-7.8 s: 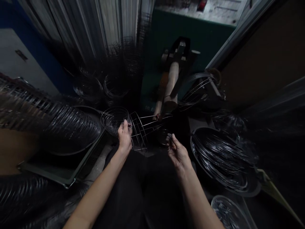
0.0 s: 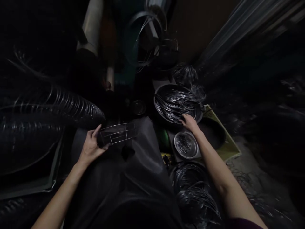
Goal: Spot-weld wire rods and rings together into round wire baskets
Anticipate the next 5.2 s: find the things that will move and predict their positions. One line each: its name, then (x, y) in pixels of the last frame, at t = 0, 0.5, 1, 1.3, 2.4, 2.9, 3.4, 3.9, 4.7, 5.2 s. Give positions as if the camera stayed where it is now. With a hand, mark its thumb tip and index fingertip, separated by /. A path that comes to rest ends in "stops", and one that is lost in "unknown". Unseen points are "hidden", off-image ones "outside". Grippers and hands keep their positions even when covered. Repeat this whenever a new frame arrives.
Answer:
round wire basket: (117, 134) (119, 138) (119, 145) (119, 141) (109, 107) (107, 103) stops
curved wire rod: hidden (181, 118) (118, 98) (121, 90) (106, 79) (99, 63) (101, 60) (102, 62) hidden hidden
left hand: (107, 143)/(100, 126) (119, 149)/(105, 129) (117, 105)/(126, 107) (125, 142)/(118, 122) (107, 115)/(102, 100) (105, 112)/(100, 96) (105, 108)/(99, 92) (103, 108)/(98, 92) (98, 127)/(90, 121) (167, 127)/(168, 123)
right hand: (179, 120)/(180, 118) (177, 111)/(181, 111) (123, 130)/(123, 131) (121, 122)/(121, 124) (99, 83)/(108, 85) (98, 81)/(106, 81) (97, 79)/(105, 79) (98, 79)/(106, 79) (188, 112)/(184, 111) (172, 94)/(163, 100)

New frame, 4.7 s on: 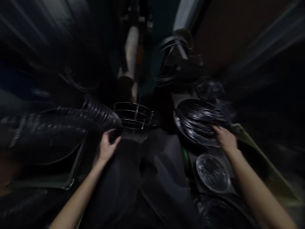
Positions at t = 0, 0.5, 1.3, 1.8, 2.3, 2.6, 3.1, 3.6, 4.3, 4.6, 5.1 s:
round wire basket: (132, 116) (132, 116) (133, 118) (132, 118) (129, 116) (129, 115) (129, 115) (134, 143) (128, 177) (135, 175) (137, 171)
curved wire rod: hidden hidden hidden hidden hidden hidden hidden (142, 119) (121, 131) (139, 138) (143, 131)
curved wire rod: hidden (201, 120) (161, 94) (133, 90) (129, 82) (129, 81) (134, 93) (149, 113) (122, 134) (141, 139) (147, 130)
left hand: (117, 138)/(111, 130) (193, 152)/(194, 147) (121, 125)/(115, 101) (119, 123)/(118, 110) (119, 121)/(117, 107) (119, 119)/(117, 105) (119, 120)/(118, 105) (124, 148)/(130, 136) (101, 161)/(111, 145) (142, 152)/(148, 145) (151, 144)/(149, 143)
right hand: (214, 132)/(208, 130) (204, 119)/(190, 122) (152, 109)/(153, 111) (129, 92)/(133, 93) (126, 89)/(132, 92) (124, 89)/(130, 92) (129, 90)/(132, 90) (142, 111)/(146, 113) (143, 131)/(139, 129) (135, 128)/(130, 120) (149, 136)/(147, 129)

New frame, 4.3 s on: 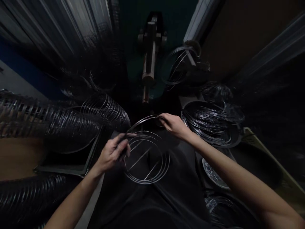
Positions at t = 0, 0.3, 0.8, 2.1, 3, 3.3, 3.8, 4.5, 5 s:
round wire basket: (146, 158) (150, 160) (153, 156) (152, 123) (149, 109) (148, 110) (147, 110) (144, 110) (144, 111)
curved wire rod: (143, 120) (155, 128) (159, 122) (157, 99) hidden hidden hidden hidden hidden
curved wire rod: (144, 122) (156, 129) (163, 122) (161, 100) hidden hidden hidden hidden hidden
left hand: (131, 138)/(136, 129) (160, 136)/(163, 134) (168, 131)/(165, 132) (147, 126)/(146, 114) (144, 111)/(138, 99) (144, 110)/(138, 98) (141, 110)/(134, 97) (138, 108)/(128, 95) (137, 108)/(128, 95)
right hand: (160, 122)/(156, 120) (151, 121)/(146, 115) (164, 127)/(161, 122) (153, 104)/(156, 106) (147, 90)/(151, 92) (147, 91)/(152, 92) (149, 88)/(154, 90) (145, 87)/(151, 88) (146, 86)/(149, 88)

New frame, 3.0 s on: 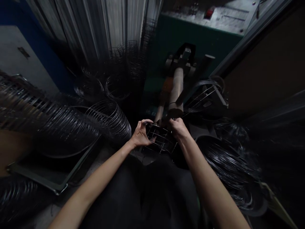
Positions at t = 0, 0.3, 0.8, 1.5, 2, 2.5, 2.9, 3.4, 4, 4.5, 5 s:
round wire basket: (162, 138) (160, 139) (158, 139) (155, 137) (154, 137) (156, 141) (161, 164) (162, 225) outside outside (149, 222)
curved wire rod: hidden hidden hidden hidden hidden hidden hidden (174, 149) (164, 164) (157, 156) (160, 132)
curved wire rod: hidden hidden hidden hidden hidden hidden hidden (175, 151) (165, 166) (158, 158) (161, 133)
left hand: (154, 137)/(151, 122) (154, 136)/(152, 121) (150, 135)/(147, 119) (148, 132)/(142, 115) (147, 131)/(141, 115) (146, 146)/(147, 125) (157, 145)/(160, 143) (158, 150)/(154, 155) (155, 161)/(150, 163) (151, 159)/(152, 155) (154, 133)/(154, 131)
right hand: (164, 115)/(167, 117) (163, 115)/(168, 118) (167, 113)/(172, 117) (162, 110)/(168, 113) (163, 110)/(166, 113) (169, 113)/(174, 116) (153, 166)/(151, 165) (192, 167)/(184, 159) (175, 185)/(171, 183) (169, 169)/(163, 156) (174, 142)/(165, 131)

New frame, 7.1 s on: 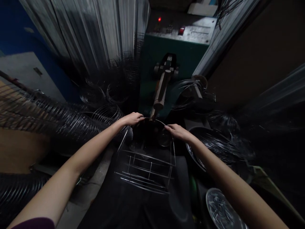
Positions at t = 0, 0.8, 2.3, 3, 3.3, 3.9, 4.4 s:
round wire basket: (145, 173) (151, 175) (139, 135) (136, 131) (135, 132) (135, 133) (133, 131)
curved wire rod: (154, 120) (163, 127) (156, 126) (150, 123) (148, 123) (147, 120) (145, 118)
curved wire rod: (156, 121) (164, 128) (156, 133) (150, 129) (149, 129) (148, 126) (146, 125)
left hand: (145, 119)/(142, 123) (125, 160)/(132, 165) (130, 127)/(131, 132) (126, 125)/(128, 130) (126, 125)/(127, 130) (126, 123)/(128, 128) (125, 120)/(126, 124)
right hand: (165, 126)/(164, 130) (186, 143)/(182, 145) (161, 133)/(162, 135) (155, 126)/(158, 127) (154, 125)/(157, 127) (156, 124)/(157, 126) (157, 131)/(159, 133)

